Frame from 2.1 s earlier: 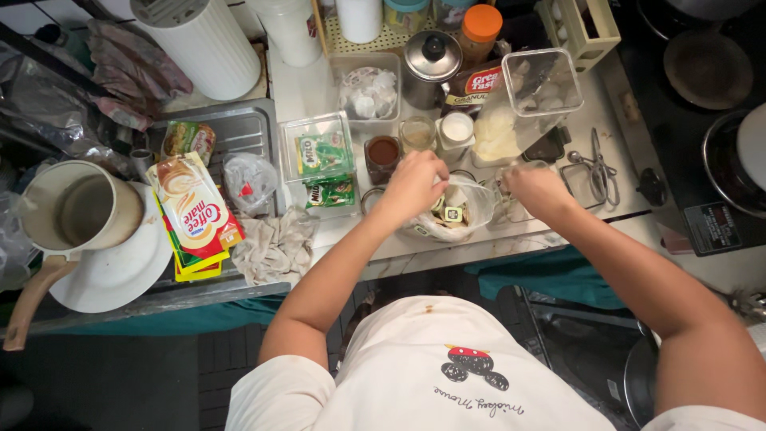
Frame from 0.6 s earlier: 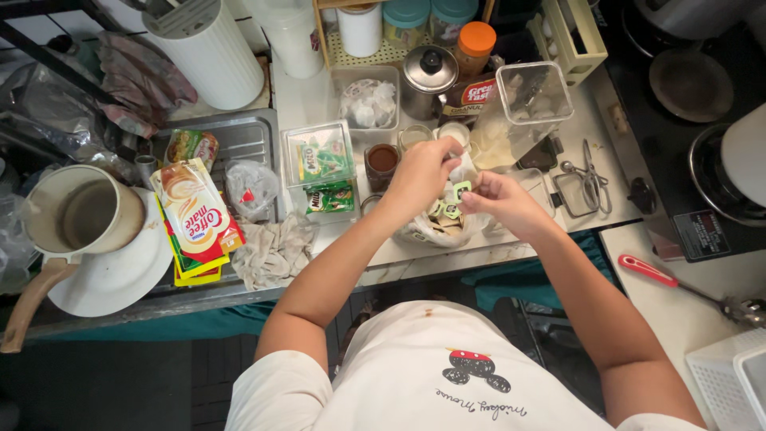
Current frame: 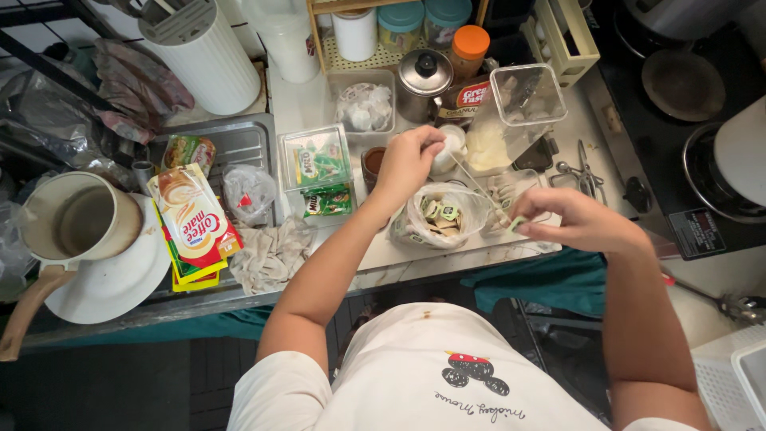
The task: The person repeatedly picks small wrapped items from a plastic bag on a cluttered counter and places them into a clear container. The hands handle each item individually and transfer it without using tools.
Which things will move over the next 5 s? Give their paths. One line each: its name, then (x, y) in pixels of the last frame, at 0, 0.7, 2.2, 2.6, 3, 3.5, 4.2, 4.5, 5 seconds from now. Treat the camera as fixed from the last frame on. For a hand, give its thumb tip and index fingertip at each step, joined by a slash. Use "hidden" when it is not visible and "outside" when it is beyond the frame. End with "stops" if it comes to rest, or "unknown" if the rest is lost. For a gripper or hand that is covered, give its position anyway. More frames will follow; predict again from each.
tea bag with green tag: (445, 151) (475, 172) (500, 169) (501, 198) (498, 199) (498, 200) hidden hidden hidden
tea bag with green tag: hidden hidden hidden hidden hidden hidden (442, 194) (472, 188) (505, 201)
left hand: (442, 147)/(443, 139) (473, 197)/(475, 177) (498, 163)/(491, 148) (470, 179)/(465, 168) (458, 180)/(452, 171) (432, 216)/(423, 202) (434, 190)/(433, 185) (463, 189)/(460, 183) (478, 225)/(498, 214)
right hand: (520, 228)/(520, 226) (492, 160)/(493, 153) (501, 175)/(511, 167) (520, 202)/(511, 200) (516, 202)/(510, 202) (509, 206)/(511, 196) (448, 200)/(443, 180) (478, 191)/(483, 182) (518, 199)/(515, 198)

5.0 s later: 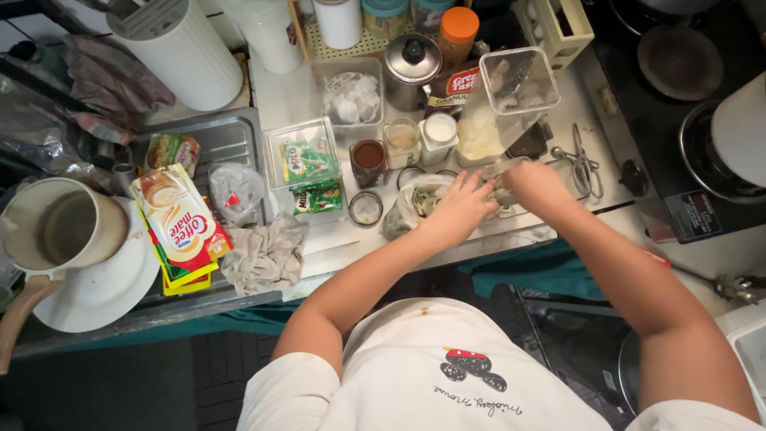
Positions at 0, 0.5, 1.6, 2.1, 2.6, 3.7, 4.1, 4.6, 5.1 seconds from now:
tea bag with green tag: hidden hidden (422, 205) (470, 183) (509, 179) (505, 189) hidden hidden hidden
left hand: (474, 216)/(494, 205) (465, 210)/(492, 195) (405, 200)/(400, 181) (443, 184)/(445, 162) (484, 190)/(493, 178) (484, 202)/(499, 192) (479, 201)/(497, 191) (475, 193)/(496, 183) (408, 197)/(405, 184)
right hand: (515, 188)/(512, 187) (500, 204)/(495, 195) (425, 201)/(419, 194) (486, 184)/(466, 173) (516, 179)/(508, 154) (523, 199)/(518, 199) (514, 194)/(507, 188) (510, 188)/(506, 186) (451, 194)/(451, 189)

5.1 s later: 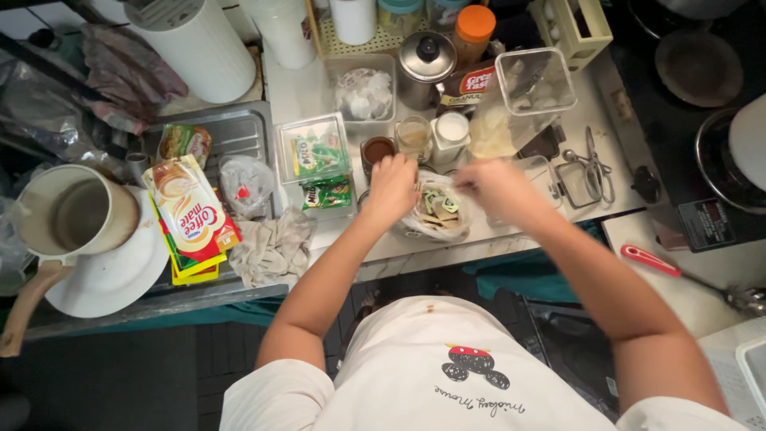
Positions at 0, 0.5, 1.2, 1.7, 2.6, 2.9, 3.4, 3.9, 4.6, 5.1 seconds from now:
tea bag with green tag: hidden hidden (432, 196) (468, 170) (498, 190) (535, 179) (513, 188) (512, 188) hidden hidden
left hand: (417, 194)/(414, 180) (403, 194)/(410, 184) (409, 190)/(414, 176) (451, 159)/(461, 150) (496, 183)/(511, 181) (492, 190)/(496, 173) (491, 216)/(507, 199) (479, 199)/(497, 178) (413, 199)/(409, 188) (410, 187)/(413, 181)
right hand: (461, 192)/(460, 187) (430, 204)/(433, 203) (441, 202)/(444, 199) (478, 184)/(475, 180) (513, 178)/(500, 169) (537, 169)/(533, 164) (530, 191)/(531, 192) (528, 185)/(524, 185) (416, 194)/(423, 192) (452, 194)/(456, 193)

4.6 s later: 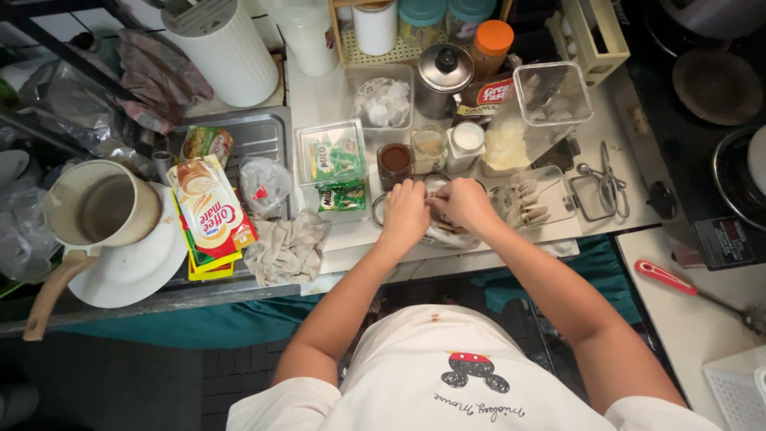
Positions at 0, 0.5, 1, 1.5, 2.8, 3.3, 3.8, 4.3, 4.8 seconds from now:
clear plastic bag of tea bags: (444, 218) (449, 214) (458, 211) (458, 211) (458, 211) (458, 211) (440, 215) (450, 216) (450, 218)
tea bag with green tag: hidden (459, 199) (493, 182) (493, 174) (527, 197) (519, 197) hidden hidden hidden
left hand: (426, 206)/(423, 195) (425, 193)/(428, 189) (464, 168)/(475, 160) (485, 174)/(483, 163) (512, 217)/(520, 211) (488, 200)/(498, 187) (424, 204)/(428, 190) (438, 195)/(443, 187) (464, 191)/(478, 177)
right hand: (430, 201)/(437, 199) (466, 203)/(470, 201) (503, 184)/(506, 175) (502, 179)/(505, 174) (544, 202)/(545, 203) (540, 198)/(535, 198) (454, 211)/(459, 208) (465, 202)/(467, 186) (487, 195)/(469, 176)

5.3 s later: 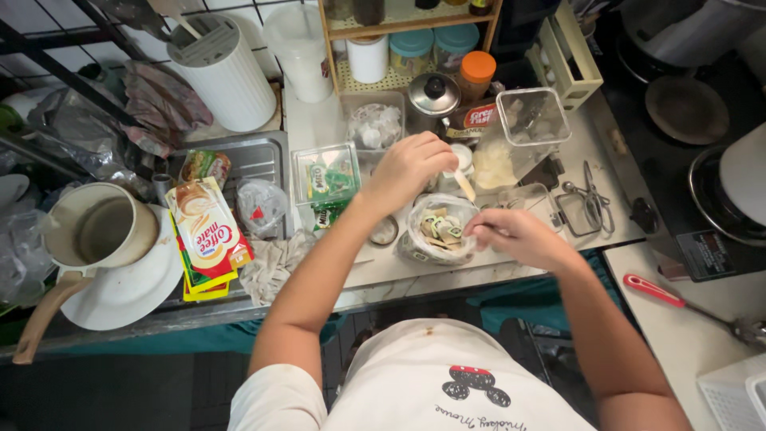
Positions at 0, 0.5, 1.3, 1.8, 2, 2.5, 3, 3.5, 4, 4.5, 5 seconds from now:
small clear hinged container: (524, 211) (524, 211) (524, 211) (524, 211) (524, 211) (524, 211) (512, 211) (523, 229) stops
tea bag with green tag: (463, 184) (493, 197) (512, 199) (510, 194) (510, 195) (509, 193) hidden hidden hidden hidden hidden
left hand: (442, 172)/(449, 167) (465, 193)/(480, 186) (464, 199)/(470, 190) (450, 203)/(457, 193) (449, 203)/(455, 192) (448, 208)/(452, 199) (461, 205)/(467, 194) (489, 209)/(498, 206) (499, 193)/(497, 189) (518, 207)/(517, 203) (509, 211)/(513, 208)
right hand: (474, 234)/(466, 235) (495, 208)/(500, 178) (525, 193)/(522, 194) (521, 196)/(514, 185) (520, 196)/(513, 183) (520, 196)/(522, 187) (524, 208)/(543, 184) (532, 225)/(553, 203) (535, 224)/(554, 207) (523, 221)/(528, 199) (534, 216)/(529, 208)

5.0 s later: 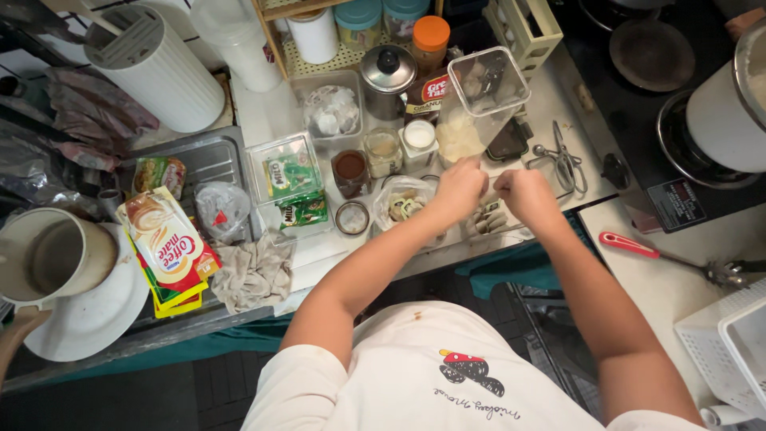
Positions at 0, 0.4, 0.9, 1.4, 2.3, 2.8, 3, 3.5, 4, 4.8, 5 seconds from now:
clear plastic bag of tea bags: (407, 210) (407, 210) (408, 223) stops
tea bag with green tag: hidden hidden hidden (411, 223) (421, 180) (428, 181) (432, 168) (470, 175) (488, 204) (472, 208) hidden
left hand: (477, 190)/(481, 187) (469, 178)/(469, 176) (404, 223)/(400, 209) (402, 239)/(401, 227) (408, 179)/(405, 170) (416, 177)/(413, 170) (421, 175)/(418, 168) (442, 206)/(460, 187) (437, 215)/(453, 194) (397, 214)/(402, 200) (397, 225)/(399, 209)
right hand: (502, 193)/(496, 186) (496, 200)/(495, 202) (420, 218)/(413, 212) (424, 248)/(416, 228) (410, 212)/(415, 171) (428, 204)/(416, 197) (440, 198)/(426, 194) (478, 174)/(466, 174) (500, 203)/(495, 195) (464, 198)/(466, 193) (419, 225)/(422, 220)

